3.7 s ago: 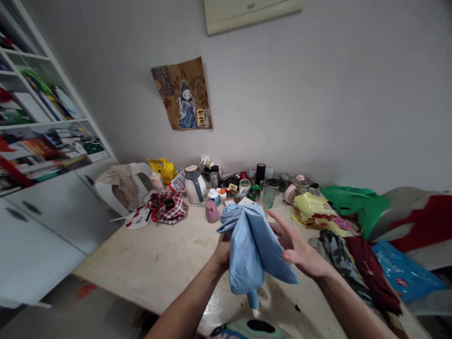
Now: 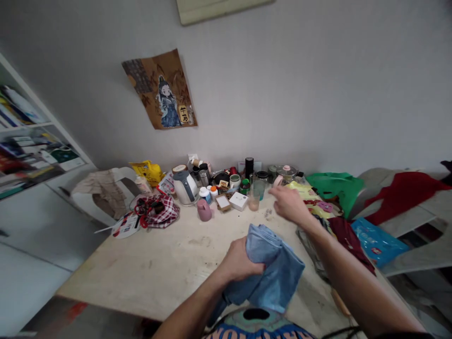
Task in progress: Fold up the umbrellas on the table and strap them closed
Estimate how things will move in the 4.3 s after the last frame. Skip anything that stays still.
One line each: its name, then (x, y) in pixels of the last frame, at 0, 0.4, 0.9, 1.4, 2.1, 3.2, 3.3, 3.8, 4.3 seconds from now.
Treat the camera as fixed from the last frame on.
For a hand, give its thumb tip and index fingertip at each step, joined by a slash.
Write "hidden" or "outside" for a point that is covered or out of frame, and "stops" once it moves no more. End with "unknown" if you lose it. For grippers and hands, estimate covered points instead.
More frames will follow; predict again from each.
light blue folding umbrella: (265, 266) (254, 258) (248, 249) (256, 248) (265, 243) (263, 244) (262, 245) (261, 241) (260, 241)
left hand: (264, 266)/(260, 246) (247, 256)/(258, 231) (259, 235)/(258, 227) (258, 263)/(261, 253) (262, 260)/(270, 250) (266, 216)/(259, 213) (265, 208)/(263, 208) (261, 202)/(261, 208) (262, 212)/(254, 211)
right hand: (272, 205)/(264, 200) (274, 242)/(246, 214) (257, 234)/(258, 190) (260, 214)/(261, 191) (270, 204)/(275, 189) (274, 218)/(272, 188) (274, 217)/(272, 186) (270, 215)/(266, 185) (269, 215)/(265, 186)

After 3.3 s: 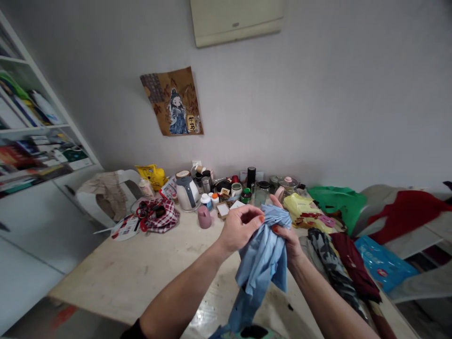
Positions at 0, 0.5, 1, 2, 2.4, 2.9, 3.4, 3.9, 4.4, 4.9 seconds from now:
light blue folding umbrella: (261, 254) (260, 249) (259, 250) (263, 250) (260, 250) (259, 251) (258, 251) (248, 241) (246, 245) (246, 246)
left hand: (265, 217)/(263, 217) (262, 211)/(262, 217) (262, 221)/(254, 220) (253, 255)/(265, 239) (272, 268)/(268, 258) (248, 249)/(229, 214) (260, 267)/(267, 254) (260, 254)/(255, 241) (243, 248)/(251, 237) (251, 256)/(251, 240)
right hand: (274, 227)/(273, 196) (270, 224)/(267, 195) (269, 224)/(266, 196) (274, 225)/(266, 196) (262, 221)/(265, 198) (263, 220)/(268, 201) (258, 224)/(257, 200) (258, 218)/(264, 226) (271, 213)/(269, 211) (277, 215)/(278, 214)

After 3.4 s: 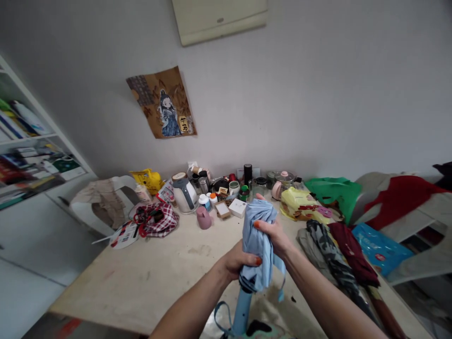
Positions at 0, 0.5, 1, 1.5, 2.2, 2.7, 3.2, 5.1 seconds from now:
light blue folding umbrella: (256, 249) (246, 239) (244, 243) (244, 245) (247, 247) (250, 248) stops
left hand: (259, 263)/(266, 250) (259, 251)/(254, 238) (241, 246)/(249, 235) (249, 254)/(250, 238) (253, 259)/(253, 240) (254, 262)/(256, 242) (256, 258)/(256, 239) (250, 256)/(256, 248)
right hand: (254, 221)/(253, 197) (254, 215)/(261, 222) (267, 209)/(265, 208) (273, 211)/(273, 210) (271, 217)/(263, 222) (280, 199)/(277, 205) (279, 202)/(281, 208) unknown

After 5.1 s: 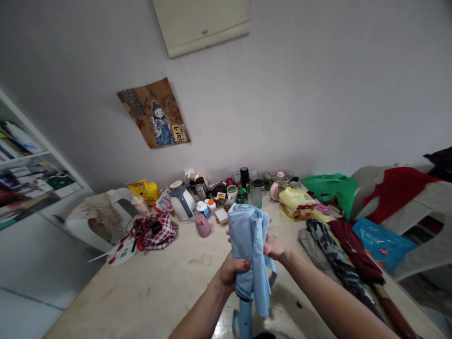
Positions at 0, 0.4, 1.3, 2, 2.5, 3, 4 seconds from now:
light blue folding umbrella: (249, 256) (250, 252) (256, 244) (257, 243) (257, 241) (255, 251) (253, 255)
left hand: (248, 265)/(254, 255) (261, 257)/(260, 249) (263, 266)/(256, 251) (264, 265)/(258, 244) (266, 268)/(264, 263) (253, 259)/(262, 256) (261, 278)/(263, 276)

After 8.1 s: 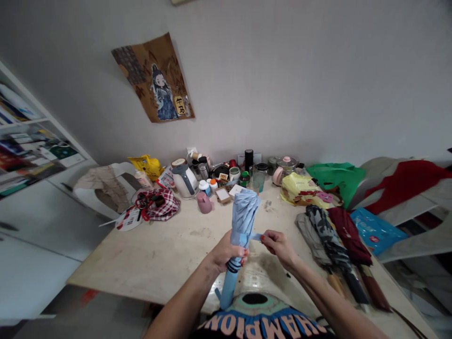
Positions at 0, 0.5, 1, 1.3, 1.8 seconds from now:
left hand: (247, 256)/(246, 244) (246, 243)/(244, 239) (246, 246)/(244, 238) (248, 246)/(245, 240) (251, 244)/(246, 240)

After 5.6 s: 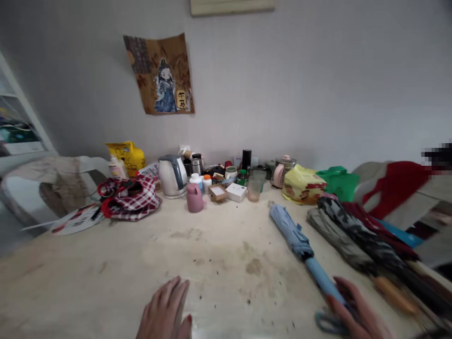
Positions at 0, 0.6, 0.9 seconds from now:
light blue folding umbrella: (299, 245) (305, 244) (279, 199)
left hand: (181, 313)/(184, 282) (193, 291)/(196, 280) (251, 216)/(251, 212)
right hand: (330, 295)/(330, 279) (310, 265)/(311, 268) (296, 247)/(286, 242)

